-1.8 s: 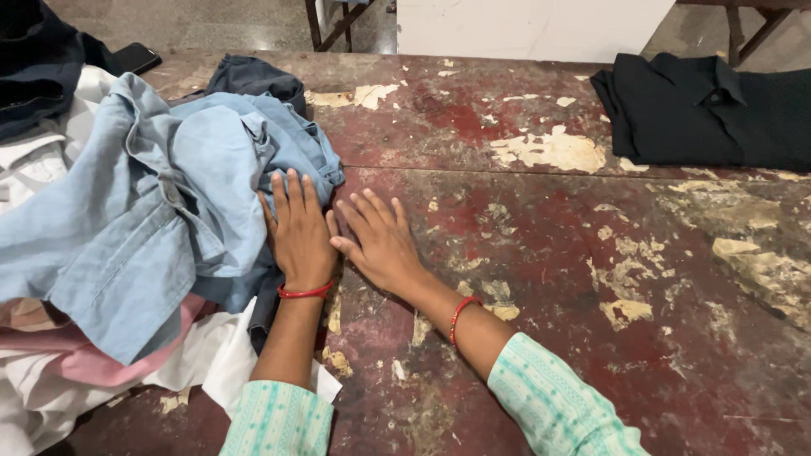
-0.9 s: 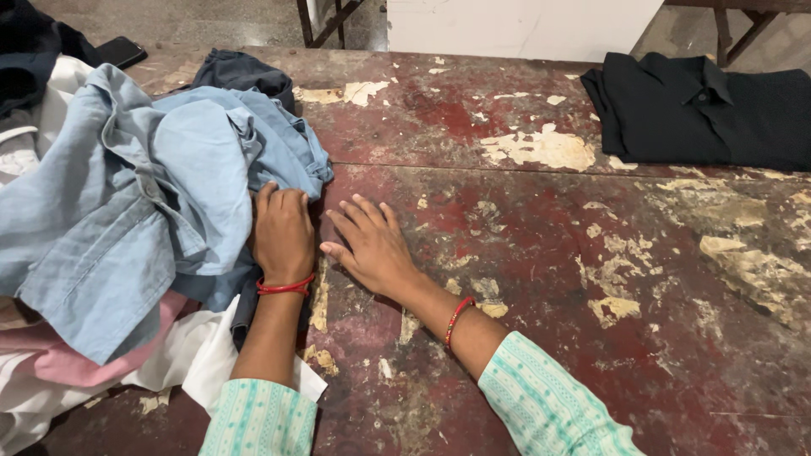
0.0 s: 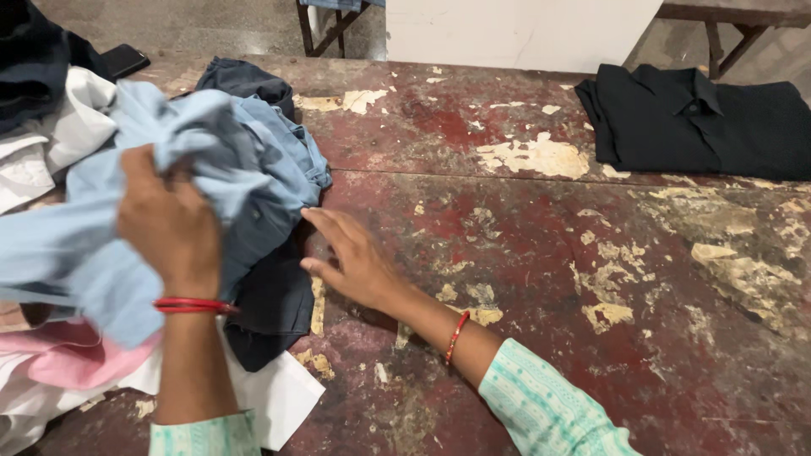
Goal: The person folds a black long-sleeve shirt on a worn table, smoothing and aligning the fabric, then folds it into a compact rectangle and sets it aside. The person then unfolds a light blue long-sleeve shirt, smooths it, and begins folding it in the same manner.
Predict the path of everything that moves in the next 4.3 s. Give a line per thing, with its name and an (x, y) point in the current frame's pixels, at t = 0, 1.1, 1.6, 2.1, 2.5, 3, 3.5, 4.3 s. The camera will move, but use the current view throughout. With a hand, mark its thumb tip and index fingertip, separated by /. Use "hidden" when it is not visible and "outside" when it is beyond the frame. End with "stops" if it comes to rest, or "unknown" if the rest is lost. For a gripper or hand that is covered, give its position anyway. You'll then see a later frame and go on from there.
light blue long-sleeve shirt: (139, 203) (665, 162) outside (803, 346) (789, 335) (694, 294) (673, 297) (626, 287)
darker denim-blue shirt: (279, 171) (279, 171) (279, 171) (279, 171) (279, 171) (279, 171) (279, 171) (234, 196)
left hand: (184, 164)/(167, 157) (451, 247)/(435, 191) (671, 301)/(666, 225) (689, 209)/(660, 158) (639, 253)/(622, 210) (556, 198)/(559, 185) (325, 218)/(303, 161) (164, 188)/(190, 110)
right hand: (306, 267)/(309, 212) (710, 14)/(613, 46) outside (657, 266)/(670, 222) (614, 239)/(620, 247) (536, 198)/(525, 209) (509, 221)/(519, 232) (211, 317)/(232, 197)

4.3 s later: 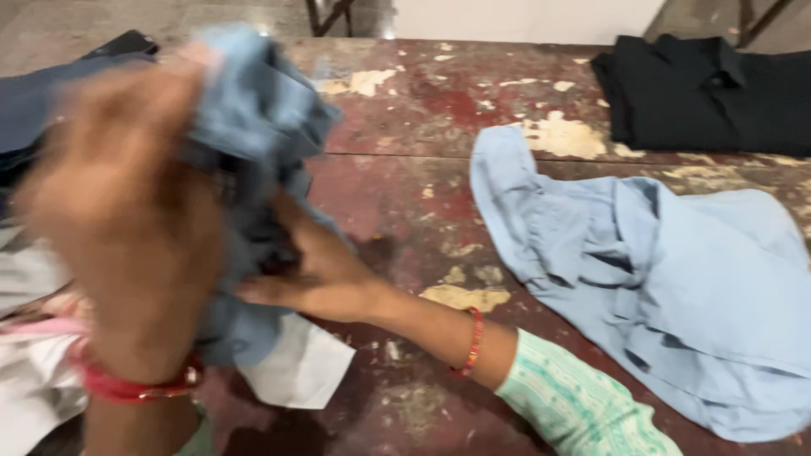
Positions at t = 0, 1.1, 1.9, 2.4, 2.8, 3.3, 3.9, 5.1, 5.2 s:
light blue long-sleeve shirt: (653, 279) (653, 279) (666, 285) (625, 273) (622, 268) (540, 255) (524, 326) (499, 272) (482, 274)
darker denim-blue shirt: (253, 177) (1, 290) hidden hidden hidden hidden hidden hidden hidden
left hand: (188, 167)/(215, 88) (378, 126)/(369, 79) (624, 243)/(618, 216) (526, 240)/(531, 233) (380, 223)/(391, 212) (407, 219)/(416, 201) (411, 332)/(424, 322) (359, 140)/(353, 132) (311, 124)/(294, 118)
right hand: (232, 297)/(251, 179) (360, 206)/(358, 151) (624, 244)/(631, 219) (594, 325)/(601, 266) outside (590, 269)/(611, 219) (605, 386)/(605, 374) (535, 25)/(539, 25) (505, 75)/(499, 42)

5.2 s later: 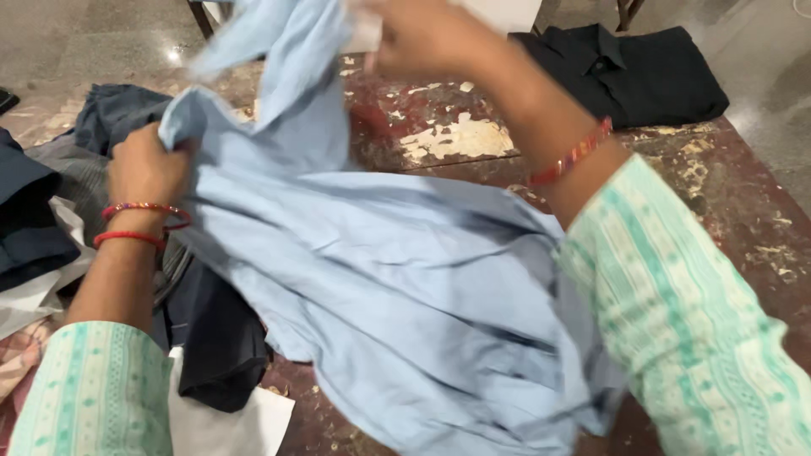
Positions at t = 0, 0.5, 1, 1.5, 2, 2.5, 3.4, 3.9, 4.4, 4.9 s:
light blue long-sleeve shirt: (393, 272) (401, 293) (410, 266) (398, 250) (403, 238) (406, 227) (410, 213) (394, 220) (394, 214) (382, 152)
left hand: (193, 145)/(174, 141) (368, 188)/(373, 179) (302, 196)/(301, 188) (406, 185)/(395, 135) (478, 416)/(484, 354) (357, 335)/(391, 334) (385, 249)/(391, 224) (364, 353)/(368, 270) (362, 358)/(350, 305) (287, 167)/(288, 152)
right hand: (382, 61)/(370, 27) (526, 218)/(519, 204) (640, 170)/(634, 160) (495, 209)/(493, 180) (707, 144)/(698, 135) (567, 265)/(552, 247) (485, 328)/(485, 247) (542, 330)/(521, 287) (624, 283)/(602, 233) (518, 157)/(519, 119)

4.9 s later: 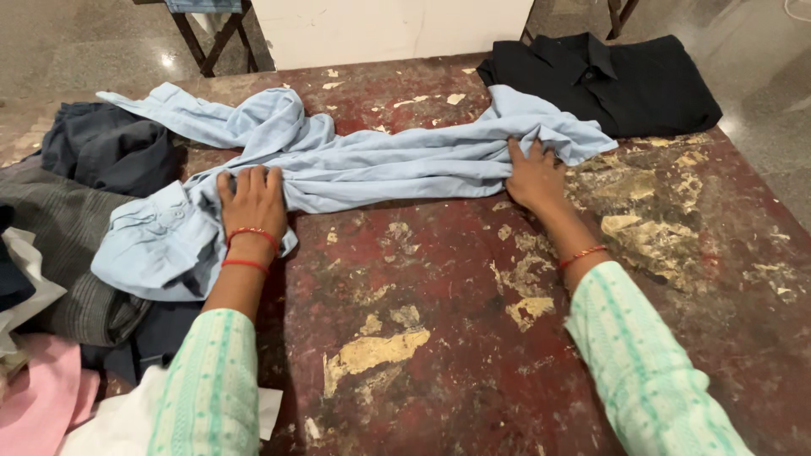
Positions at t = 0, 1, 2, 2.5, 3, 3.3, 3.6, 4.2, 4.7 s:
light blue long-sleeve shirt: (374, 171) (420, 233) (448, 285) (424, 264) (426, 224) (434, 220) (431, 226) (436, 238) (429, 246)
left hand: (276, 188)/(277, 173) (349, 426)/(391, 383) (382, 356)/(356, 299) (227, 238)/(217, 224) (252, 135)/(230, 86) (287, 264)/(258, 245) (295, 275)/(290, 273) (244, 423)/(225, 390) (248, 283)/(258, 264)
right hand: (513, 175)/(513, 137) (757, 190)/(736, 161) (555, 286)/(565, 239) (487, 167)/(505, 134) (507, 94)/(533, 58) (426, 252)/(421, 205) (363, 368)/(337, 309) (364, 406)/(364, 396) (402, 372)/(382, 345)

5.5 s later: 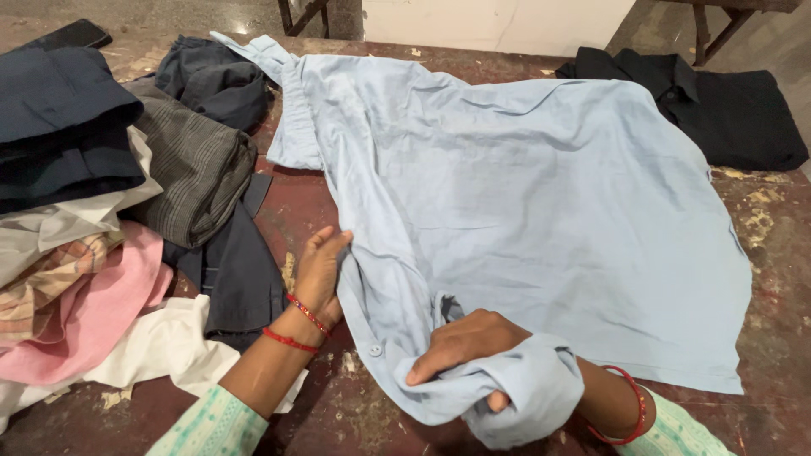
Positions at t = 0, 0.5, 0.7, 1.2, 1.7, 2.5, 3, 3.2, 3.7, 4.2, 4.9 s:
light blue long-sleeve shirt: (507, 228) (492, 228) (481, 223) (497, 203) (488, 209) (479, 218) (478, 218) (473, 208) (479, 193) (487, 201) (487, 196)
left hand: (348, 233)/(347, 227) (262, 198)/(229, 164) (224, 223)/(233, 188) (274, 241)/(314, 264) (450, 325)/(465, 285) (416, 346)/(398, 326) (403, 267)/(390, 252) (415, 232)/(403, 218) (525, 295)/(534, 259) (459, 251)/(460, 210) (387, 257)/(388, 230)
right hand: (496, 412)/(422, 378) (492, 442)/(413, 404) (430, 442)/(379, 404) (385, 173)/(389, 134) (510, 331)/(515, 326) (702, 403)/(695, 395) (725, 306)/(724, 303) (703, 273)/(710, 269) (561, 298)/(579, 243) (639, 292)/(664, 250) (553, 274)/(569, 238)

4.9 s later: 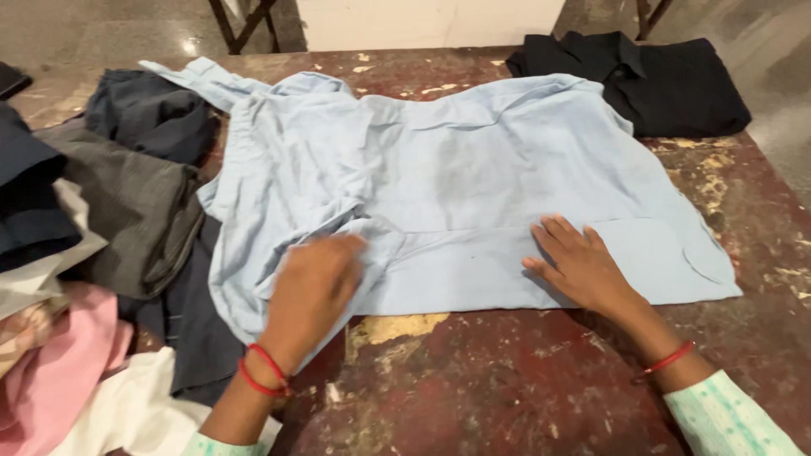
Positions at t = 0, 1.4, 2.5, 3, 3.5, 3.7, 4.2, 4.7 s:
dark navy garment: (196, 329) (196, 329) (196, 329) (196, 329) (101, 330) (104, 313) stops
white garment: (133, 405) (133, 405) (133, 405) (133, 405) (87, 433) (96, 448) stops
left hand: (357, 274)/(354, 246) (265, 295)/(245, 296) (266, 217)/(264, 219) (257, 223)/(242, 203) (138, 380)/(131, 376) (212, 321)/(194, 306) (172, 329)/(164, 315) (377, 231)/(369, 200)
right hand: (525, 263)/(536, 225) (327, 155)/(326, 153) (367, 222)/(374, 193) (371, 216)/(380, 168) (360, 309)/(354, 285) (373, 325)/(370, 298) (414, 324)/(416, 314) (395, 180)/(398, 171)

